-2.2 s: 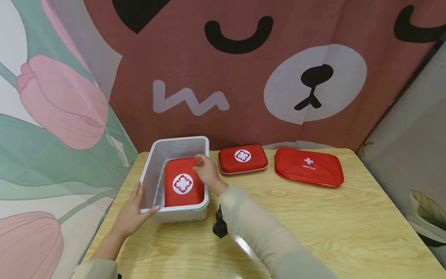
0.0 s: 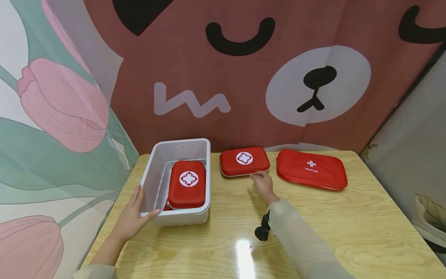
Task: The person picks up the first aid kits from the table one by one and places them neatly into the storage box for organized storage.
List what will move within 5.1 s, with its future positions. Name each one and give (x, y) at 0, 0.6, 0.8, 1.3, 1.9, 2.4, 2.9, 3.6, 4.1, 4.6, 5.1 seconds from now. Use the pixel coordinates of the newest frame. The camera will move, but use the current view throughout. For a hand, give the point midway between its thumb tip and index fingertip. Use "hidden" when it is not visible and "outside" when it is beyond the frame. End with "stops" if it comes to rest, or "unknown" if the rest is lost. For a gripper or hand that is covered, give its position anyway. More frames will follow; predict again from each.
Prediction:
right hand: (253, 174) (260, 175) (264, 175) (264, 176) (264, 177) (261, 172) (259, 173) (257, 170) (258, 169) (258, 169) (265, 172)

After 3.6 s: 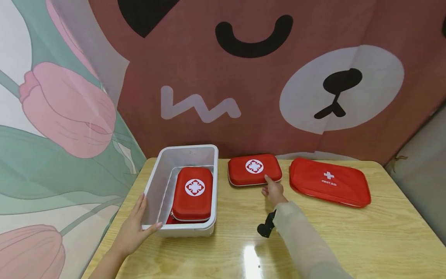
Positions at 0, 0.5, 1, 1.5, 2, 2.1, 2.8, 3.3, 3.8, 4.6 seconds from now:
larger red hard-shell first aid case: (254, 169) (255, 169) (254, 169) (260, 174) (261, 175) (262, 175) (262, 175) (262, 165) (255, 155) (234, 152)
right hand: (267, 178) (269, 178) (269, 177) (277, 182) (280, 183) (282, 185) (286, 177) (284, 168) (280, 159) (260, 152)

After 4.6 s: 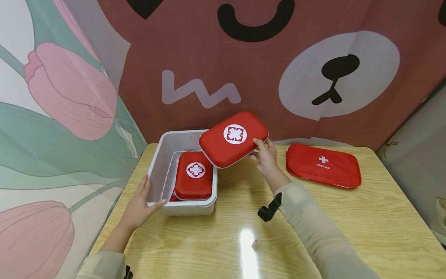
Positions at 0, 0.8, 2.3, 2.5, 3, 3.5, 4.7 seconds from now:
larger red hard-shell first aid case: (234, 138) (215, 146) (192, 163) (190, 166) (188, 169) (187, 171) (192, 174)
right hand: (259, 138) (241, 138) (213, 144) (211, 145) (206, 148) (204, 150) (220, 149)

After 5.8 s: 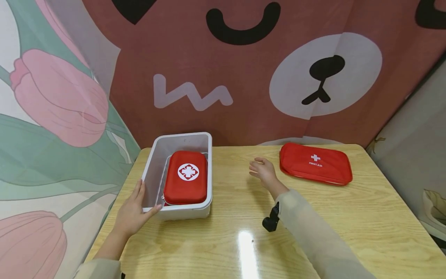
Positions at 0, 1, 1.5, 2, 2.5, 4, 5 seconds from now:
red soft first aid pouch: (316, 164) (316, 164) (316, 164) (316, 164) (316, 164) (316, 166) (290, 156)
right hand: (254, 161) (293, 175) (309, 179) (317, 175) (319, 177) (321, 175) (306, 163)

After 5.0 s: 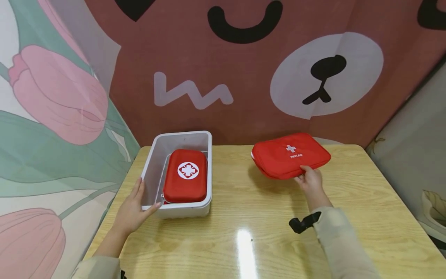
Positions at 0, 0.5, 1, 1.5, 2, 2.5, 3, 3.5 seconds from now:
red soft first aid pouch: (291, 155) (265, 153) (240, 152) (220, 153) (205, 154) (195, 157) (185, 163) hidden
right hand: (306, 163) (284, 160) (261, 158) (243, 157) (228, 155) (217, 154) (207, 155) unknown

